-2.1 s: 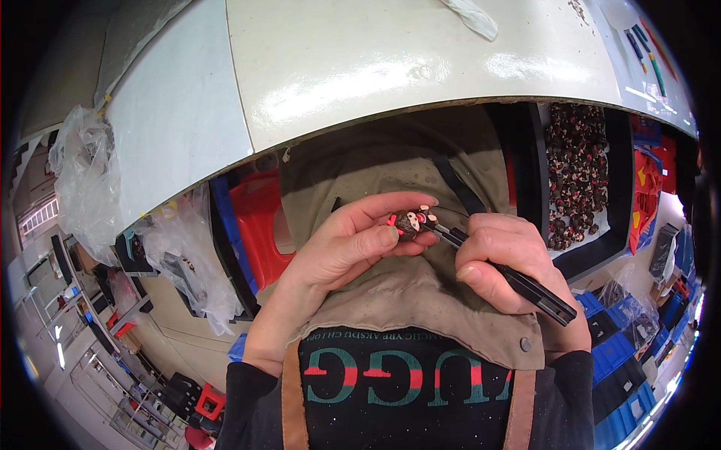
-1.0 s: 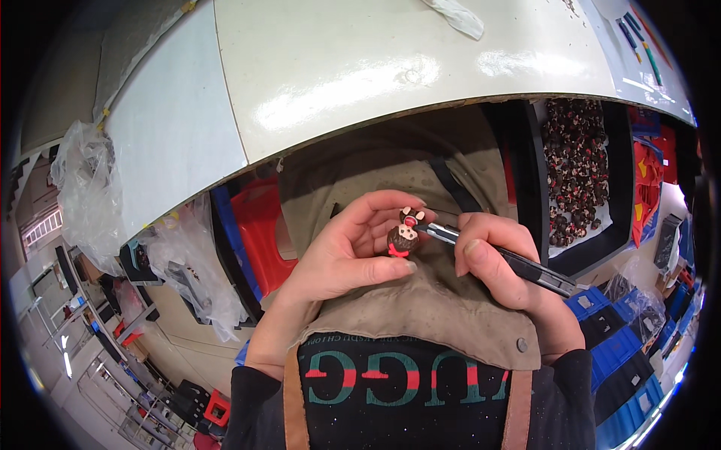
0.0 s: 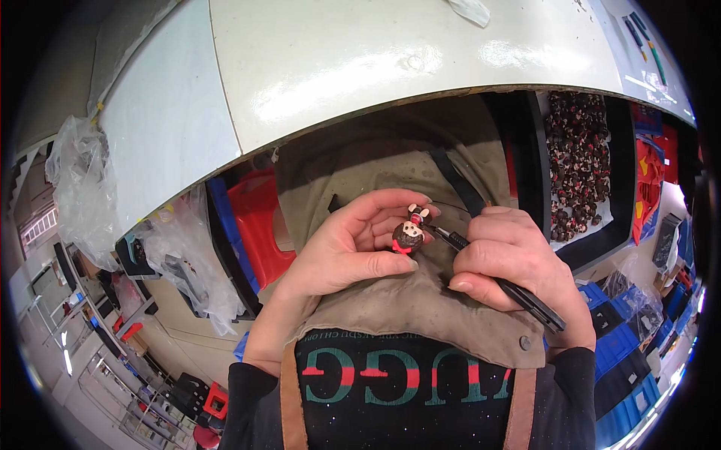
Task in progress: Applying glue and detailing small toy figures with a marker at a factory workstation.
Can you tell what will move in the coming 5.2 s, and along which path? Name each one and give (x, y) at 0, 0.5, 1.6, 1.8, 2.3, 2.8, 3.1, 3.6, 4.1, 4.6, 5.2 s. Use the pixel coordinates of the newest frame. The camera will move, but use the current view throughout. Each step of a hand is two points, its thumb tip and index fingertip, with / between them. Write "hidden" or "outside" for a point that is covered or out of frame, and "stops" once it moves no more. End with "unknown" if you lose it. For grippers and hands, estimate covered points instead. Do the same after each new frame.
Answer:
small brown toy figure with red bow: (410, 229) (413, 231) (414, 221) (415, 221) (417, 223) (418, 224) (417, 222) (418, 217) (418, 218) (417, 208) (409, 206)
black utility knife: (496, 274) (496, 275) (502, 240) (508, 248) (502, 264) (503, 260) (501, 244) (502, 242) (502, 242) (505, 218) (499, 241)
left hand: (408, 266)/(421, 196) (410, 267)/(423, 198) (423, 254)/(416, 188) (424, 255)/(417, 189) (423, 258)/(422, 192) (424, 257)/(421, 193) (427, 252)/(419, 190) (430, 248)/(417, 190) (428, 245)/(417, 193) (429, 239)/(417, 177) (418, 238)/(410, 176)
right hand: (452, 286)/(469, 271) (451, 288)/(474, 273) (482, 227)/(475, 250) (494, 237)/(483, 254) (464, 269)/(470, 261) (466, 260)/(475, 264) (479, 232)/(475, 253) (482, 228)/(470, 246) (480, 231)/(474, 250) (489, 181)/(478, 219) (474, 230)/(466, 246)

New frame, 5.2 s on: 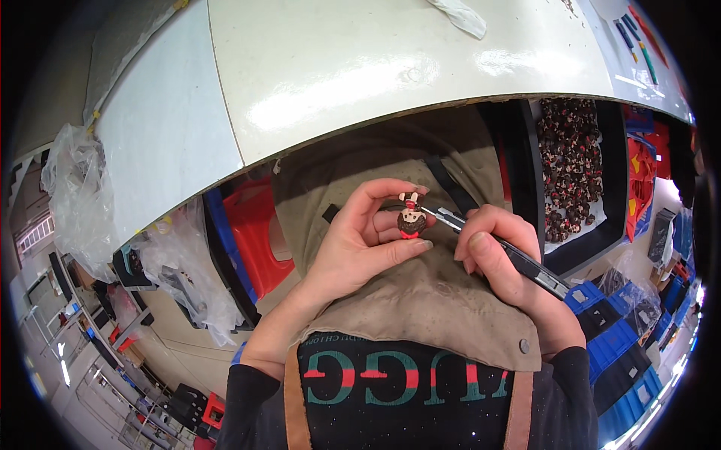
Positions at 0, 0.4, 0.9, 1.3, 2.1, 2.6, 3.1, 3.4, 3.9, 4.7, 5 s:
small brown toy figure with red bow: (411, 216) (409, 216) (416, 215) (417, 216) (417, 217) (420, 215) (414, 214) (416, 216) (418, 213) (359, 187) (375, 209)
black utility knife: (499, 246) (494, 234) (513, 244) (498, 252) (495, 256) (506, 247) (500, 257) (497, 257) (515, 229) (497, 238) (555, 228)
left hand: (420, 246)/(412, 186) (421, 242)/(408, 186) (425, 244)/(416, 185) (427, 246)/(418, 186) (426, 246)/(417, 186) (424, 243)/(421, 186) (416, 242)/(418, 180) (418, 246)/(420, 183) (425, 240)/(417, 182) (385, 208)/(366, 151) (379, 213)/(376, 171)
right hand: (476, 237)/(467, 253) (472, 213)/(464, 244) (495, 236)/(483, 248) (462, 251)/(467, 254) (457, 259)/(464, 255) (491, 239)/(479, 258) (464, 265)/(472, 257) (456, 256)/(468, 256) (513, 224)/(491, 241) (473, 226)/(468, 214) (508, 236)/(492, 241)

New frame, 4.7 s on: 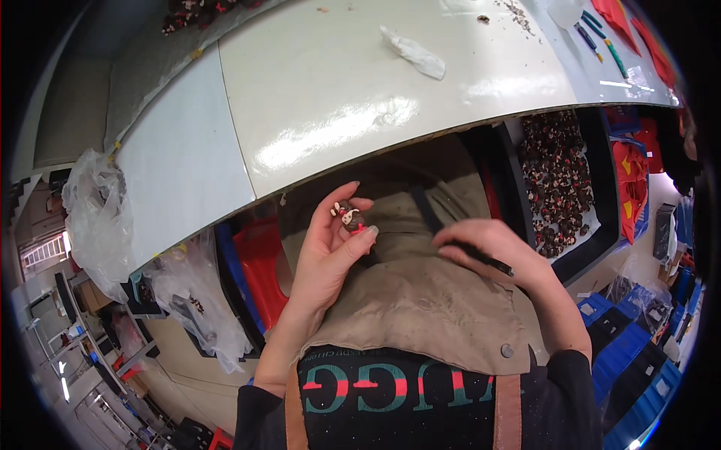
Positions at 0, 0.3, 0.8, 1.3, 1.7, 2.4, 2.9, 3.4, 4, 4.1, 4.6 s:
small brown toy figure with red bow: (348, 217) (361, 234) (391, 246) (404, 226) (386, 221) (402, 212) (402, 230) (400, 248) (402, 253) (404, 249) (393, 250)
black utility knife: (475, 254) (525, 236) (534, 229) (532, 253) (509, 237) (503, 215) (430, 239) (527, 257) (498, 274) (498, 273) (478, 284)
left hand: (369, 233)/(353, 187) (364, 237)/(362, 203) (381, 245)/(388, 220) (383, 214)/(414, 191) (363, 213)/(393, 194) (389, 218)/(407, 189) (414, 267)/(417, 231) (389, 264)/(415, 223) (396, 268)/(416, 224) (398, 266)/(416, 220) (385, 256)/(410, 219)
right hand: (452, 246)/(447, 235) (479, 248)/(467, 255) (509, 218)/(497, 229) (513, 236)/(493, 240) (476, 224)/(463, 227) (463, 199)/(451, 203) (378, 251)/(368, 218) (508, 246)/(495, 252) (459, 273)/(460, 269) (463, 274)/(462, 269) (436, 284)/(442, 274)

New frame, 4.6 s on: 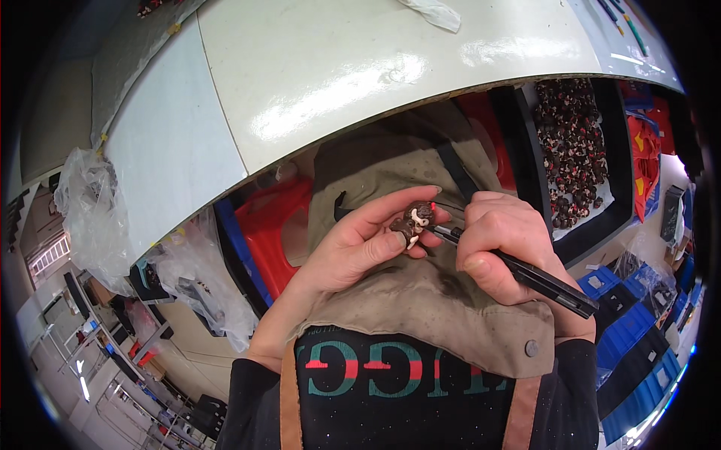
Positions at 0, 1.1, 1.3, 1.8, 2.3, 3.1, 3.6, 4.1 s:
small brown toy figure with red bow: (413, 223) (421, 222) (419, 223) (415, 220) (415, 221) (414, 213) (405, 205) (403, 203)
black utility knife: (514, 267) (505, 279) (502, 281) (526, 250) (507, 270) (506, 255) (497, 226) (505, 244)
left hand: (406, 231)/(430, 186) (411, 231)/(436, 186) (413, 235)/(434, 188) (409, 239)/(423, 180) (412, 241)/(426, 177) (413, 244)/(411, 179) (409, 227)/(398, 181) (409, 230)/(395, 179)
right hand: (469, 268)/(472, 253) (443, 277)/(465, 265) (441, 273)/(460, 264) (500, 225)/(486, 241) (453, 269)/(463, 259) (466, 241)/(467, 247) (475, 193)/(467, 219) (456, 229)/(462, 232)

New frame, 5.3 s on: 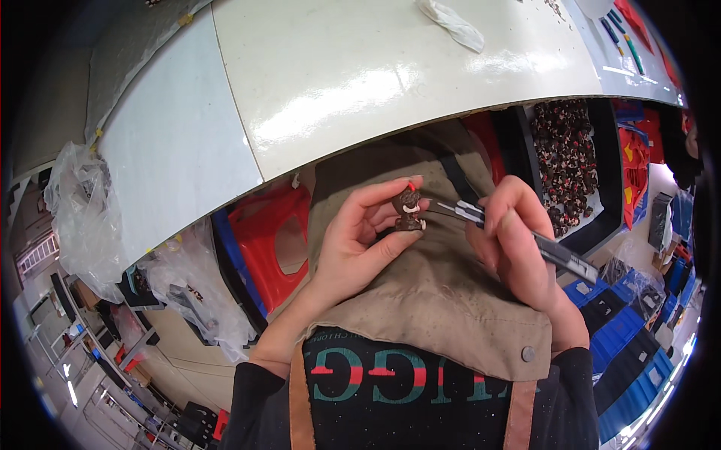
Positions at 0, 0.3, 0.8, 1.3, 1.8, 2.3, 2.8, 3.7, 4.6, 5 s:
small brown toy figure with red bow: (409, 208) (409, 209) (412, 210) (427, 227) (427, 227) (427, 230) stops
black utility knife: (517, 234) (502, 250) (498, 246) (503, 275) (509, 271) (500, 277) (489, 292) (494, 290) (499, 288) (503, 277)
left hand: (411, 237)/(403, 183) (411, 239)/(404, 181) (414, 239)/(408, 184) (422, 254)/(430, 201) (422, 255)/(428, 197) (420, 257)/(432, 202) (416, 250)/(440, 207) (415, 250)/(442, 203) (412, 238)/(442, 207) (415, 242)/(443, 204)
right hand: (496, 205)/(488, 222) (465, 242)/(472, 241) (447, 237)/(458, 235) (452, 278)/(470, 265) (460, 293)/(471, 273) (452, 296)/(457, 277) (455, 289)/(449, 278) (450, 299)/(445, 282) (453, 295)/(453, 270) (460, 294)/(460, 268)

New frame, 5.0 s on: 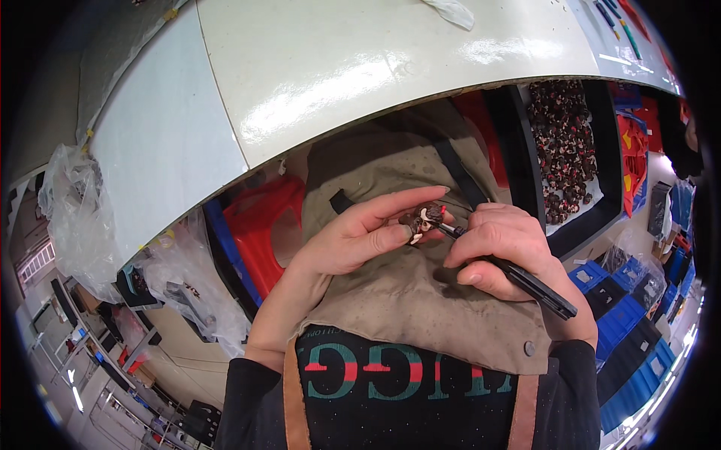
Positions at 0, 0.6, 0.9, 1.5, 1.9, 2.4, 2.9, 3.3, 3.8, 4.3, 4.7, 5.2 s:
small brown toy figure with red bow: (424, 220) (421, 220) (423, 219) (414, 205) (413, 205) (411, 200) (407, 198) (407, 210) (407, 214) (410, 214) stops
black utility knife: (505, 267) (495, 269) (506, 240) (511, 249) (498, 250) (493, 219) (504, 228) (498, 241) (496, 253) (500, 253) (496, 261) (495, 249)
left hand: (409, 230)/(438, 190) (412, 233)/(439, 190) (412, 241)/(432, 186) (406, 236)/(414, 175) (405, 236)/(411, 178) (409, 228)/(411, 174) (404, 223)/(406, 163) (397, 225)/(415, 179) (391, 218)/(422, 188) (393, 213)/(426, 190) (397, 222)/(425, 188) (404, 234)/(415, 178)
right hand: (458, 285)/(458, 257) (445, 271)/(453, 258) (471, 229)/(467, 248) (483, 245)/(472, 246) (457, 247)/(458, 249) (469, 194)/(460, 221) (476, 208)/(463, 226) (474, 235)/(461, 240) (453, 255)/(456, 251) (457, 253)/(454, 248) (449, 263)/(454, 254) (465, 252)/(458, 255)

